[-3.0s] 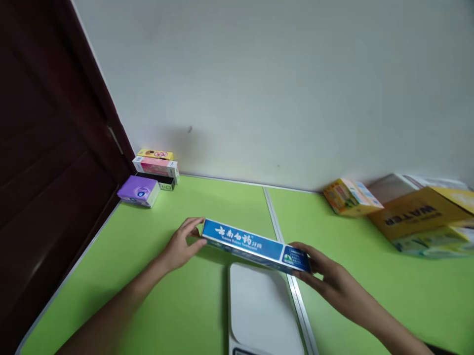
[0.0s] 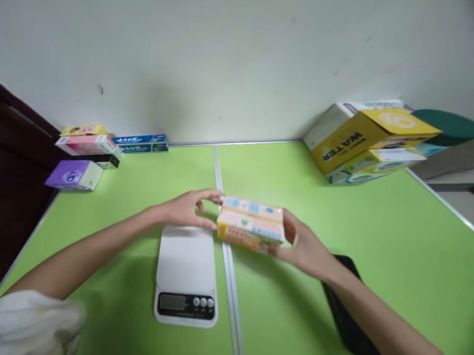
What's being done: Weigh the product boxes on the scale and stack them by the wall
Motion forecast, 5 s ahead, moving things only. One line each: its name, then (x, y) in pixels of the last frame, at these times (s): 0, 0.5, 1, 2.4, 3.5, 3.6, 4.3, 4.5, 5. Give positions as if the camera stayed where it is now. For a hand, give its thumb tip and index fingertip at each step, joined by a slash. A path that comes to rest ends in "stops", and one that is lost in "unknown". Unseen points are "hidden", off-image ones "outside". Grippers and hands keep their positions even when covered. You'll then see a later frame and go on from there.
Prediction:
orange and pink soap pack: (250, 224) (174, 263) (168, 262) (173, 269) (176, 272) (179, 273) (173, 273) stops
left hand: (214, 226)/(224, 194) (140, 289)/(144, 235) (109, 279)/(129, 247) (145, 286)/(148, 242) (139, 286)/(139, 246) (140, 287)/(141, 246) (141, 287)/(145, 245) (144, 286)/(146, 245) (132, 289)/(132, 244)
right hand: (260, 242)/(258, 211) (187, 285)/(176, 244) (183, 287)/(192, 239) (185, 287)/(186, 243) unknown

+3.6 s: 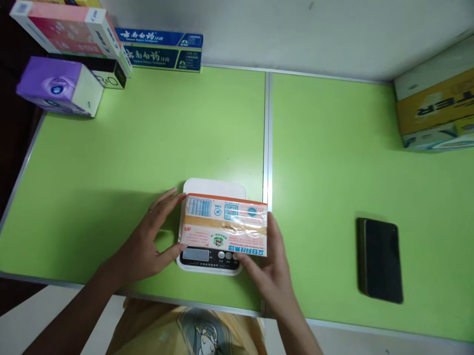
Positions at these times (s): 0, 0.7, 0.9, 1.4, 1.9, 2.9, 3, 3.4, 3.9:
orange and pink soap pack: (224, 225) (228, 228) (223, 226) (223, 224) (225, 225) (135, 177) (107, 165) (40, 130) (39, 117)
left hand: (179, 236)/(182, 194) (185, 238)/(193, 194) (187, 237)/(192, 194) (172, 238)/(168, 192) (187, 241)/(188, 195) (110, 197)/(110, 155) (83, 179)/(84, 145) (22, 135)/(24, 120) (21, 119)/(14, 107)
right hand: (245, 246)/(273, 211) (249, 249)/(269, 200) (245, 246)/(265, 200) (265, 251)/(287, 206) (249, 249)/(269, 205) (147, 192)/(145, 152) (116, 177)/(110, 140) (49, 146)/(45, 108) (43, 130)/(57, 91)

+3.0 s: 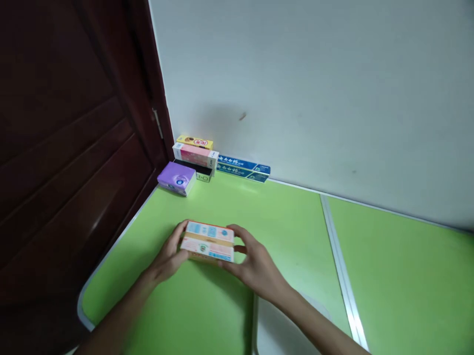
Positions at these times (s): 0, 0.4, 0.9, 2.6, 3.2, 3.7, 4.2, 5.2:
orange and pink soap pack: (209, 243) (162, 197) (163, 187) hidden (165, 192) stops
small white and yellow box: hidden hidden hidden outside outside outside (268, 304) (157, 201)
left hand: (191, 248)/(193, 220) (152, 198)/(154, 188) (153, 187)/(150, 178) outside outside outside/(263, 300) (235, 303)/(246, 275) (147, 204)/(147, 190)
right hand: (221, 259)/(223, 229) (166, 211)/(175, 189) (167, 200)/(182, 179) outside outside unknown

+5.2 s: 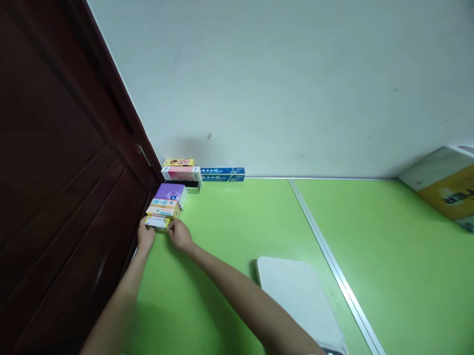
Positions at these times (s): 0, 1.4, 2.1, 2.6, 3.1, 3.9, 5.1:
small white and blue box: hidden outside (377, 307) (312, 304) (279, 290) (155, 234) hidden
left hand: (151, 228)/(148, 215) outside (351, 312)/(348, 291) (282, 317)/(269, 264) (264, 304)/(263, 274) (150, 239)/(147, 227) (366, 344)/(393, 334)
right hand: (166, 230)/(168, 226) outside (427, 340)/(411, 322) (377, 332)/(354, 285) (293, 300)/(284, 283) (168, 246)/(168, 234) outside/(367, 326)

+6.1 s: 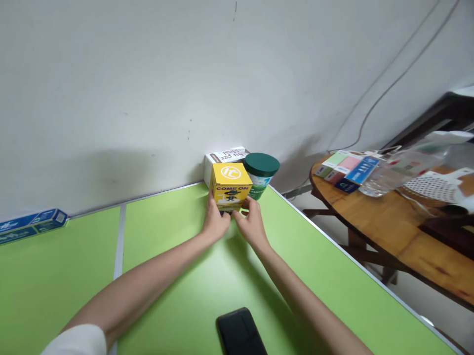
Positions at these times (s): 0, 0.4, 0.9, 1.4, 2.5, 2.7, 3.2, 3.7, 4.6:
large yellow carton: (230, 186) (179, 251) (113, 303) outside outside outside outside outside outside
right hand: (235, 210)/(238, 195) (208, 294)/(203, 240) outside/(109, 270) outside outside outside outside outside outside

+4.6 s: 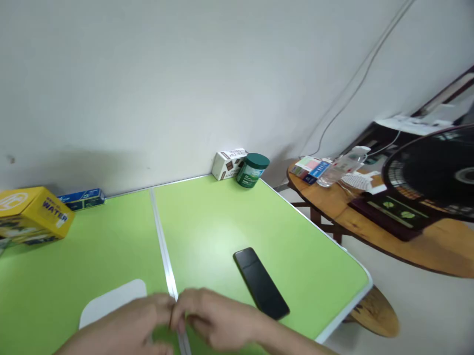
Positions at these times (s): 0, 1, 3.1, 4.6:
green lidded jar: (253, 170) (244, 169) (158, 247) (48, 254)
left hand: (176, 338)/(181, 331) (252, 183)/(244, 165) (20, 351)/(30, 296) (4, 279)/outside
right hand: (189, 328)/(171, 342) (258, 178)/(261, 163) (53, 324)/(83, 249) (62, 234)/(70, 221)

